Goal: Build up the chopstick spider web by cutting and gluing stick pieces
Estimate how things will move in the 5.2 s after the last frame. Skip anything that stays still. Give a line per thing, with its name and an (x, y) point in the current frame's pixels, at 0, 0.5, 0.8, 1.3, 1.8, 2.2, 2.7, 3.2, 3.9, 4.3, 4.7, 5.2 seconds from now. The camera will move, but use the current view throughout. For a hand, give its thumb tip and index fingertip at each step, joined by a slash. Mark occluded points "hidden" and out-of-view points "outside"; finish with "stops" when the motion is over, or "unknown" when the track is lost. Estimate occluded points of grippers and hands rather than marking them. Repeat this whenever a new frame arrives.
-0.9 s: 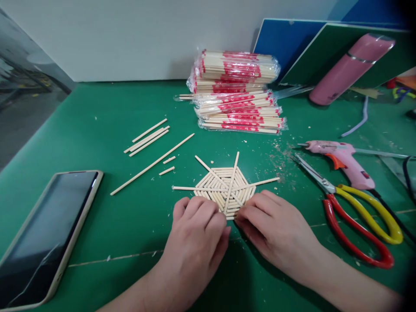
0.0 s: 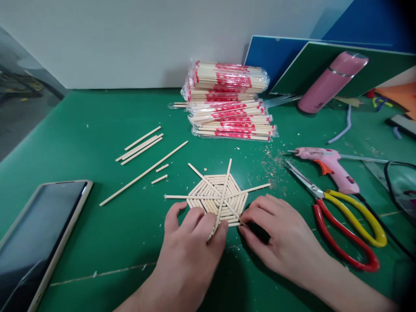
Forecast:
short cut chopstick piece: (232, 224) (233, 224) (233, 224) (233, 224) (234, 224) (231, 224) (227, 227) (233, 228) (235, 225) (236, 225) (239, 226) (232, 249)
left hand: (219, 232)/(229, 227) (226, 234)/(230, 227) (224, 233)/(232, 224) (225, 229)/(231, 227) (228, 231)/(231, 225) (223, 236)/(236, 227) (211, 234)/(231, 227) (224, 241)/(234, 226) (226, 227)/(228, 229) (224, 229)/(228, 230) (227, 227)/(231, 231) (217, 248)/(225, 250)
right hand: (245, 225)/(242, 228) (247, 226)/(236, 214) (248, 226)/(236, 214) (246, 228)/(235, 216) (245, 230)/(237, 220) (240, 225)/(237, 228) (239, 224)/(239, 229) (244, 223)/(241, 227) (253, 222)/(254, 229) (254, 220)/(255, 226) (343, 172)/(346, 164) (336, 171)/(336, 172)

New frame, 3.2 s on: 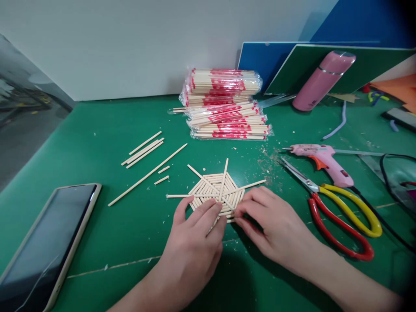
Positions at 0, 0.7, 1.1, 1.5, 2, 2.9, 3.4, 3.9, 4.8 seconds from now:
pink hot glue gun: (322, 157) (322, 157) (322, 157) (322, 153) (319, 156) (302, 158) (298, 162) (319, 188) (280, 228)
short cut chopstick piece: (229, 221) (232, 218) (232, 219) (235, 219) (230, 241) (232, 243) (232, 243) (232, 243) (225, 238)
left hand: (223, 235)/(232, 221) (224, 222)/(226, 224) (222, 224)/(226, 225) (225, 221)/(229, 225) (216, 241)/(223, 243) (253, 204)/(248, 180) unknown
right hand: (240, 217)/(238, 221) (249, 216)/(250, 222) (250, 214)/(251, 220) (334, 166)/(337, 158) (330, 166)/(331, 167) (310, 179)/(301, 173) (306, 184)/(296, 176) (324, 219)/(313, 211) (288, 269)/(274, 247)

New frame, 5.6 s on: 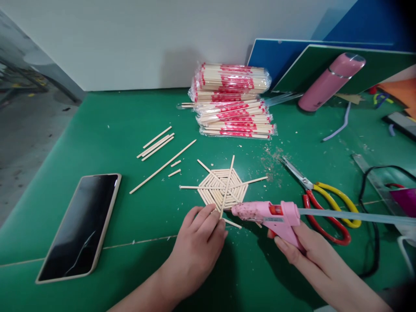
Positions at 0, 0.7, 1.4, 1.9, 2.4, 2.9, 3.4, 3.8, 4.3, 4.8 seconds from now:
pink hot glue gun: (276, 217) (279, 216) (281, 217) (292, 218) (299, 218) (294, 219) (279, 218) (290, 218) (281, 217) (287, 218)
right hand: (279, 245)/(270, 226) (281, 241)/(275, 234) (285, 245)/(282, 247) (293, 245)/(291, 245) (297, 247)/(291, 241) (297, 247)/(295, 250) (281, 245)/(274, 233) (294, 246)/(287, 242) (285, 243)/(284, 249) (290, 245)/(289, 248)

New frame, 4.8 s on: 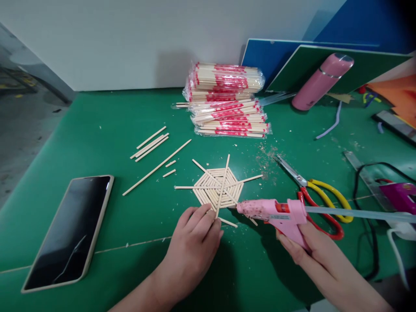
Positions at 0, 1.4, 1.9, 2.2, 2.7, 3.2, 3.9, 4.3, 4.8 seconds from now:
pink hot glue gun: (281, 215) (293, 217) (292, 218) (304, 214) (328, 161) (319, 159) stops
short cut chopstick piece: (228, 223) (227, 223) (228, 223) (228, 222) (233, 223) (233, 217) (223, 216) (224, 210) (224, 209)
left hand: (220, 232)/(223, 225) (219, 232)/(223, 225) (220, 232)/(223, 227) (220, 232)/(225, 225) (223, 225)/(229, 226) (226, 220)/(227, 226) (216, 219)/(222, 209) stops
right hand: (285, 242)/(284, 245) (295, 250)/(296, 253) (296, 252)/(292, 246) (305, 247)/(299, 240) (321, 179)/(323, 182) (288, 188)/(286, 177) (234, 213)/(235, 219) (235, 209)/(235, 213) (234, 208)/(234, 212)

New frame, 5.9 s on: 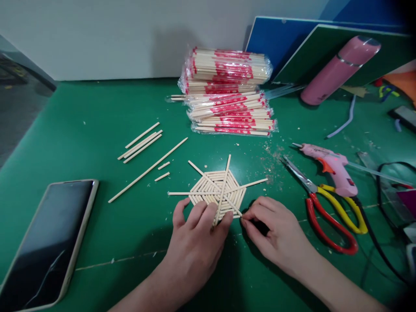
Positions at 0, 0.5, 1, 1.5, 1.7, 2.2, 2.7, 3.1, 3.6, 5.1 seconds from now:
left hand: (225, 229)/(233, 216) (235, 217)/(237, 209) (235, 218)/(239, 208) (238, 215)/(238, 215) (243, 219)/(240, 220) (241, 222)/(238, 219) (240, 221)/(240, 216) (239, 221)/(238, 221) (242, 221)/(243, 217) (246, 220)/(244, 217)

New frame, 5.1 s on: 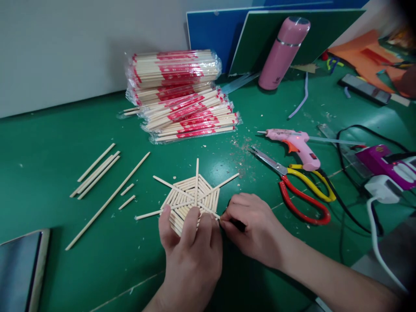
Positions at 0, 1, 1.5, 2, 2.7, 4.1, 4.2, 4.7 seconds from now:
left hand: (218, 228)/(219, 223) (199, 239)/(199, 223) (195, 237)/(198, 228) (197, 235)/(198, 227) (197, 235)/(200, 230) (198, 233)/(201, 233) (197, 230)/(199, 230) (187, 240)/(197, 222)
right hand: (226, 222)/(226, 228) (225, 223)/(224, 228) (220, 224)/(225, 231) (220, 224)/(224, 230) (220, 225)/(223, 230) (221, 225)/(226, 231) (219, 226)/(227, 231) (214, 228)/(228, 229)

